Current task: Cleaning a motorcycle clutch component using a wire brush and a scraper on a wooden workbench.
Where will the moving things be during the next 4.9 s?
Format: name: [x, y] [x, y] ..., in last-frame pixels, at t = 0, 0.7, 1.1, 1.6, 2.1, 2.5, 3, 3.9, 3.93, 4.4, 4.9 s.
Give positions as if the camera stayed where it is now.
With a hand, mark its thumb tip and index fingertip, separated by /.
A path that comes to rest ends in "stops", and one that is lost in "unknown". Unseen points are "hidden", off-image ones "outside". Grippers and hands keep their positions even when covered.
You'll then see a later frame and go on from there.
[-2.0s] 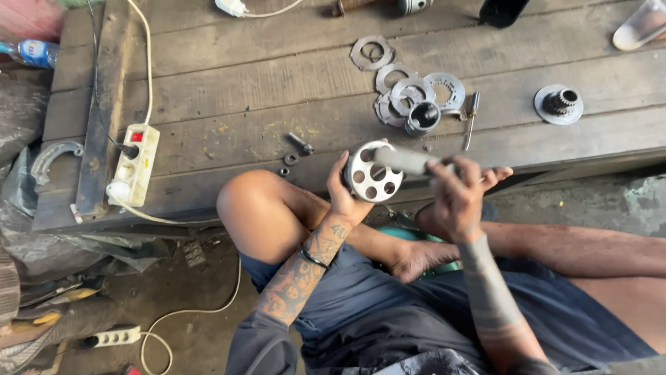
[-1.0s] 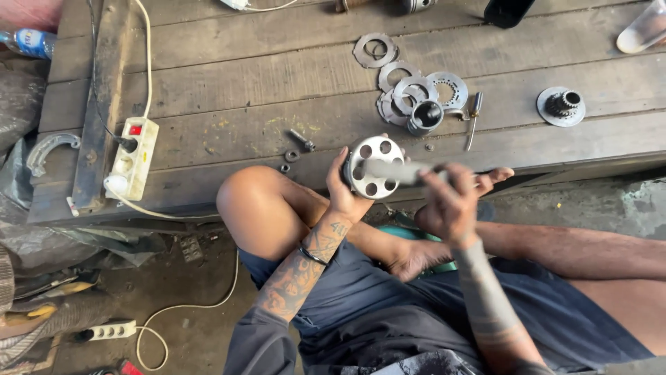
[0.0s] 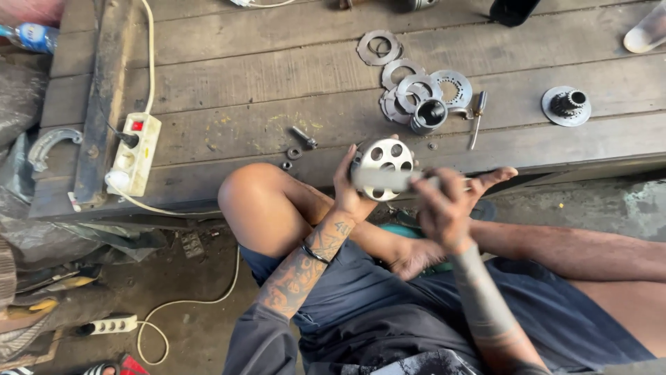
flat-handled wire brush: [406, 181] [395, 193] [417, 171] [397, 191] [438, 161] [413, 180] [415, 173] [393, 192] [404, 184] [423, 168] [404, 179]
left hand: [356, 140]/[384, 139] [355, 145]/[389, 137] [357, 147]/[381, 141] [359, 142]/[382, 141] [355, 151]/[375, 151] [355, 146]/[382, 142] [358, 149]/[376, 148] [361, 142]/[378, 143] [359, 142]/[378, 142] [342, 143]/[366, 137] [350, 143]/[378, 140]
right hand: [419, 194]/[408, 178] [407, 200]/[394, 191] [430, 182]/[420, 169] [409, 201]/[398, 188] [449, 177]/[441, 161] [422, 192]/[413, 179] [428, 184]/[417, 169] [404, 201]/[393, 191] [415, 193]/[405, 182] [433, 182]/[424, 167] [416, 189]/[405, 178]

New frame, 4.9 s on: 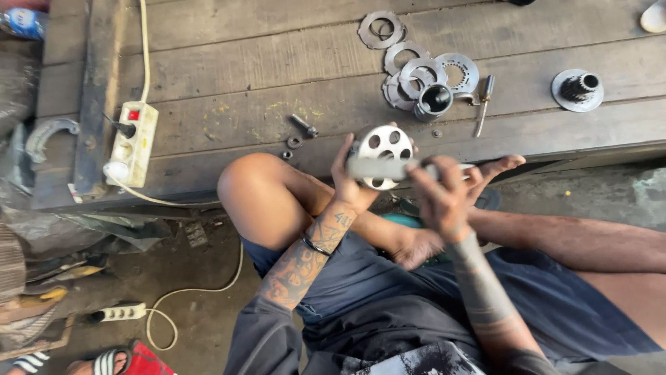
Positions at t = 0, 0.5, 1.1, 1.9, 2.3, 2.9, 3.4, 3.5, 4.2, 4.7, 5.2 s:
flat-handled wire brush: [406, 170] [425, 165] [436, 153] [408, 173] [433, 154] [420, 159] [409, 178] [412, 172] [428, 160] [399, 185] [432, 155]
right hand: [418, 180]/[406, 168] [436, 178]/[425, 165] [448, 168]/[438, 153] [423, 183]/[408, 173] [445, 167]/[434, 151] [435, 169]/[422, 158] [417, 187]/[409, 175] [421, 182]/[411, 170] [440, 172]/[431, 157] [407, 193]/[396, 182] [444, 171]/[435, 155]

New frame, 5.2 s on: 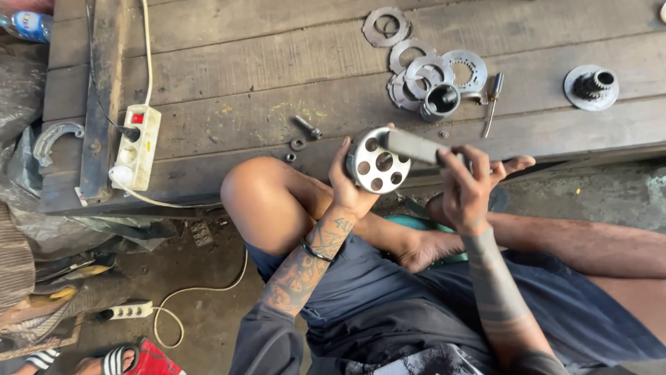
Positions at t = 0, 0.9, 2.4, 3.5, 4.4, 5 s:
flat-handled wire brush: [435, 153] [430, 156] [405, 176] [430, 158] [416, 162] [395, 184]
right hand: [447, 169]/[438, 152] [443, 167]/[431, 153] [417, 187]/[404, 175] [438, 170]/[429, 154] [428, 172]/[415, 161] [405, 195]/[393, 184]

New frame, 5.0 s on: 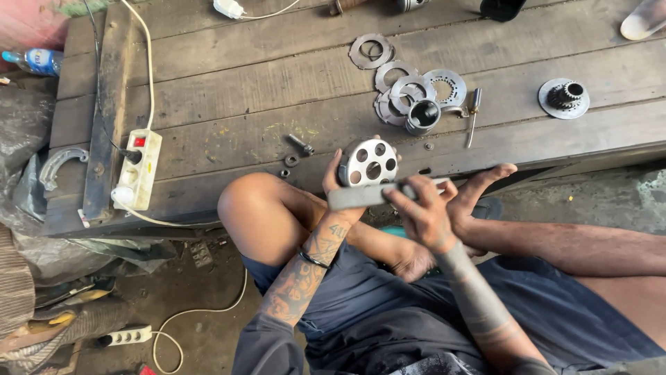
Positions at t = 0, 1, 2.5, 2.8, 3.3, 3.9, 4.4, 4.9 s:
round perforated metal clutch housing: [369, 167] [372, 166] [340, 160] [342, 166] [356, 172] [373, 178] [367, 173] [374, 175]
flat-handled wire brush: [387, 194] [388, 189] [409, 177] [400, 189] [403, 199] [406, 200] [401, 188] [413, 194]
left hand: [339, 146]/[369, 138] [342, 142]/[374, 137] [292, 154]/[337, 120] [311, 169]/[338, 124] [336, 188]/[353, 132] [360, 196]/[373, 139] [335, 170]/[369, 133] [335, 145]/[375, 138]
right hand: [397, 204]/[385, 193] [396, 197]/[390, 190] [421, 192]/[411, 173] [417, 205]/[405, 182] [416, 207]/[408, 180] [416, 207]/[409, 172] [401, 208]/[400, 174] [413, 204]/[408, 178]

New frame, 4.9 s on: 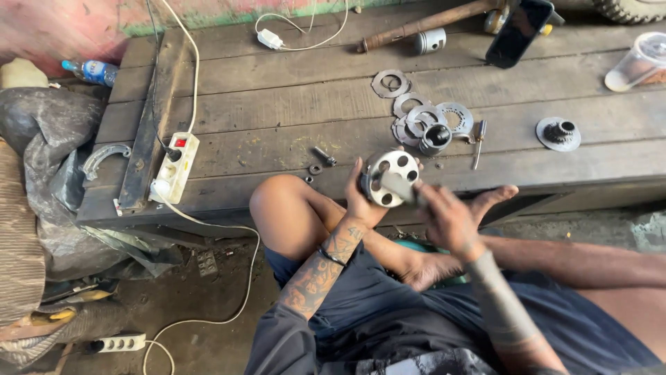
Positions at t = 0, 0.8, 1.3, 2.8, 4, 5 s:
round perforated metal clutch housing: [390, 178] [406, 268] [421, 297] [436, 268] [433, 163] [408, 162]
flat-handled wire brush: [421, 200] [539, 281] [471, 306] [510, 276] [467, 162] [451, 146]
left hand: [360, 150]/[392, 148] [375, 232]/[423, 238] [401, 254]/[420, 276] [397, 225]/[452, 236] [392, 143]/[426, 134] [367, 146]/[397, 131]
right hand: [420, 210]/[418, 184] [513, 288]/[505, 259] [463, 315]/[450, 291] [517, 299]/[459, 271] [466, 224]/[436, 148] [474, 158]/[438, 131]

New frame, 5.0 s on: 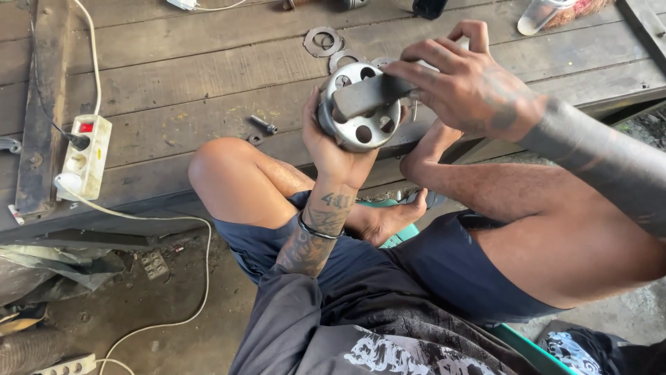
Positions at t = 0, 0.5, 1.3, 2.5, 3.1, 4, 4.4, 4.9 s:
round perforated metal clutch housing: [360, 106] [351, 99] [361, 105] [372, 120] [377, 120] [382, 120] [399, 126] [397, 120]
flat-handled wire brush: [401, 81] [390, 117] [406, 96] [405, 92] [408, 100] [407, 121] [446, 82] [421, 141]
left hand: [314, 93]/[344, 73] [311, 95]/[344, 69] [314, 95]/[343, 74] [329, 99]/[353, 96] [335, 96]/[362, 91] [343, 102]/[373, 88] [362, 104]/[397, 87] [362, 108]/[392, 93]
right hand: [423, 92]/[387, 65] [429, 158]/[367, 111] [420, 163]/[392, 78] [412, 107]/[392, 75] [416, 109]/[390, 84] [457, 151]/[397, 109] [470, 102]/[439, 71] [436, 149]/[400, 136]

